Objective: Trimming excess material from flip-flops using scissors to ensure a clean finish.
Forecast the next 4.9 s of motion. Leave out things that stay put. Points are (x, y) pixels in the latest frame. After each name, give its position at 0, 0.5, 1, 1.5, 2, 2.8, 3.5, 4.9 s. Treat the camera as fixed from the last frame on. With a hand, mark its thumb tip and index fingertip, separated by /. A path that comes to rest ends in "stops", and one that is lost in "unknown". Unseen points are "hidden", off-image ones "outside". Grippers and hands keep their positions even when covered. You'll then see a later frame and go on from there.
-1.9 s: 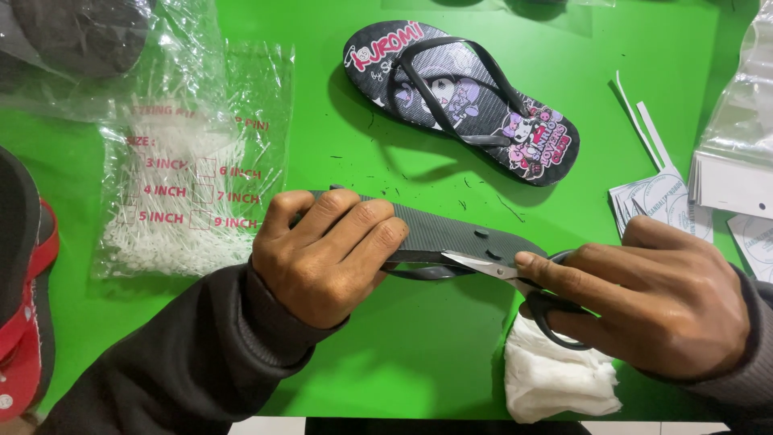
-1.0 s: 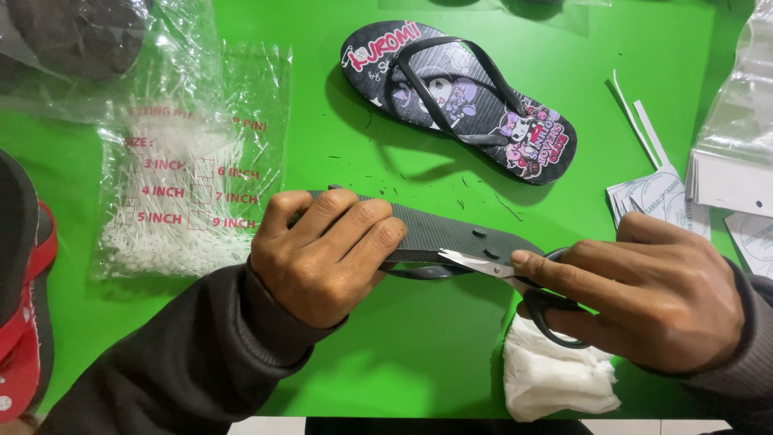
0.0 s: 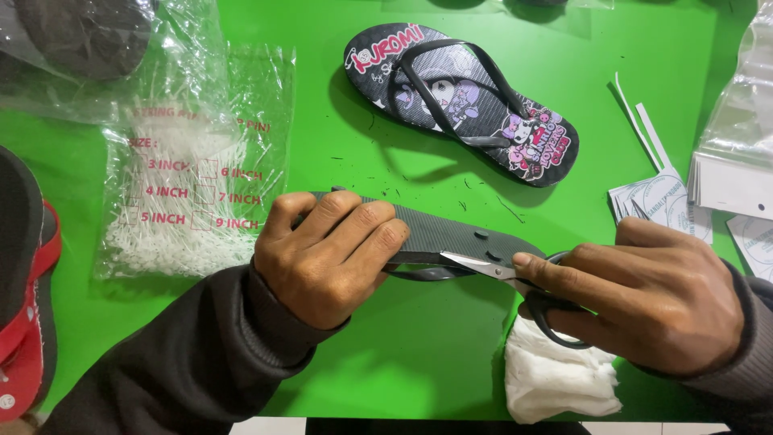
black Kuromi flip-flop: (412, 233) (411, 233) (412, 229) (397, 196) (519, 263) (414, 211) (415, 211) (409, 197)
black-handled scissors: (515, 275) (519, 275) (527, 262) (626, 169) (676, 101) (530, 242) (528, 246) (534, 237)
left hand: (381, 219)/(398, 229) (382, 219)/(397, 229) (395, 221)/(401, 225) (398, 258)/(391, 258) (446, 300)/(431, 185) (413, 251)/(402, 221) (414, 256)/(403, 231) (403, 237)/(393, 192)
right hand: (545, 309)/(523, 259) (544, 306)/(527, 260) (547, 293)/(535, 245) (573, 224)/(592, 169) (612, 157)/(655, 93) (538, 283)/(527, 224) (531, 279)/(525, 227) (525, 287)/(529, 219)

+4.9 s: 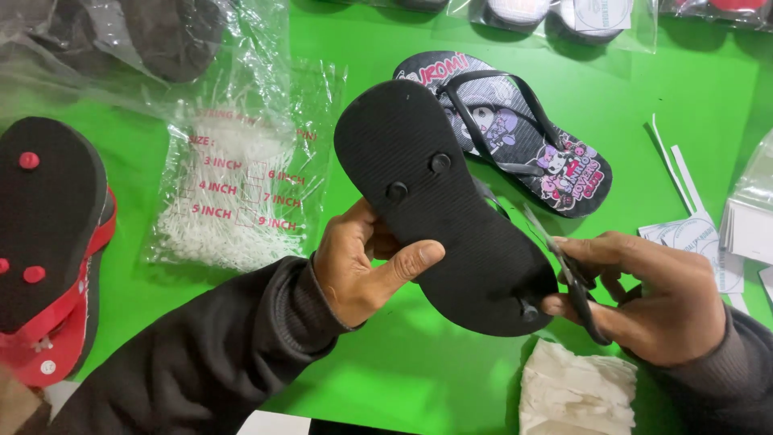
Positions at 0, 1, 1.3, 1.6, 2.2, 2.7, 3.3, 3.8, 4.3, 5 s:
black Kuromi flip-flop: (444, 215) (435, 216) (455, 233) (465, 227) (465, 230) (460, 246) (466, 251) (456, 243) (445, 212) (453, 211)
black-handled scissors: (563, 266) (586, 287) (619, 238) (624, 235) (615, 263) (599, 263) (598, 235) (607, 217) (624, 226) (653, 254)
left hand: (436, 254)/(429, 209) (348, 214)/(367, 138) (370, 223)/(394, 143) (389, 228)/(395, 167) (383, 212)/(369, 185) (407, 220)/(389, 175) (422, 252)/(395, 184) (409, 228)/(387, 174) (372, 186)/(348, 149) (364, 180)/(343, 147)
right hand: (550, 314)/(559, 247) (567, 297)/(587, 253) (572, 253)/(623, 186) (584, 261)/(607, 201) (575, 264)/(609, 226) (563, 284)/(583, 227) (563, 263)/(576, 214) (568, 252)/(584, 207) (581, 268)/(601, 210) (578, 299)/(605, 206)

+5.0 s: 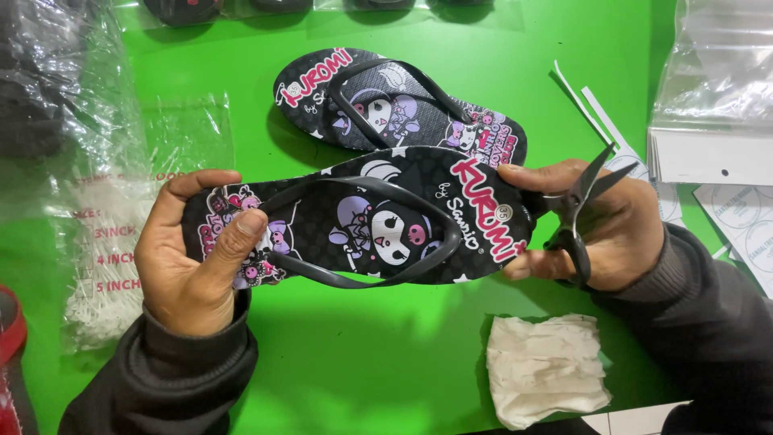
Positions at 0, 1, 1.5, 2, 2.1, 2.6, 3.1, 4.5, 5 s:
black Kuromi flip-flop: (362, 221) (391, 244) (392, 295) (390, 299) (389, 298) (363, 290) (364, 296) (359, 297) (365, 300)
black-handled scissors: (571, 215) (566, 165) (511, 230) (520, 227) (523, 224) (516, 241) (466, 309) (490, 324) (463, 298)
left hand: (259, 214)/(230, 183) (331, 256)/(291, 234) (418, 308)/(414, 277) (407, 319)/(405, 309) (404, 320)/(405, 309) (380, 306)/(377, 298) (374, 320)/(376, 302) (374, 324)/(370, 309) (410, 307)/(373, 285)
right hand: (512, 277)/(516, 176) (513, 220)/(523, 174) (475, 275)/(474, 228) (480, 283)/(479, 220) (483, 282)/(482, 209) (490, 289)/(475, 223) (454, 359)/(463, 296) (473, 379)/(485, 329) (454, 343)/(468, 288)

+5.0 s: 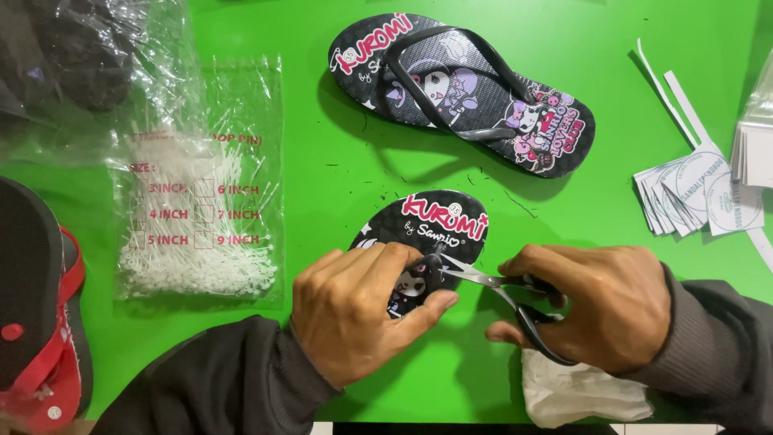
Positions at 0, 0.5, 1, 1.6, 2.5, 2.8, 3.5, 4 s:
black-handled scissors: (505, 289) (500, 287) (502, 298) (500, 297) (506, 300) (507, 305) (509, 296) (509, 289)
left hand: (454, 292)/(417, 266) (449, 290)/(427, 277) (446, 288)/(428, 281) (445, 289)/(424, 284) (430, 287)/(425, 279) (435, 296)/(432, 286) (429, 284)/(433, 269) (424, 281)/(436, 267)
right hand: (491, 334)/(511, 279) (477, 320)/(502, 262) (467, 330)/(507, 279) (478, 317)/(507, 282) (480, 335)/(509, 290) (483, 343)/(506, 295) (488, 328)/(508, 287) (494, 327)/(509, 286)

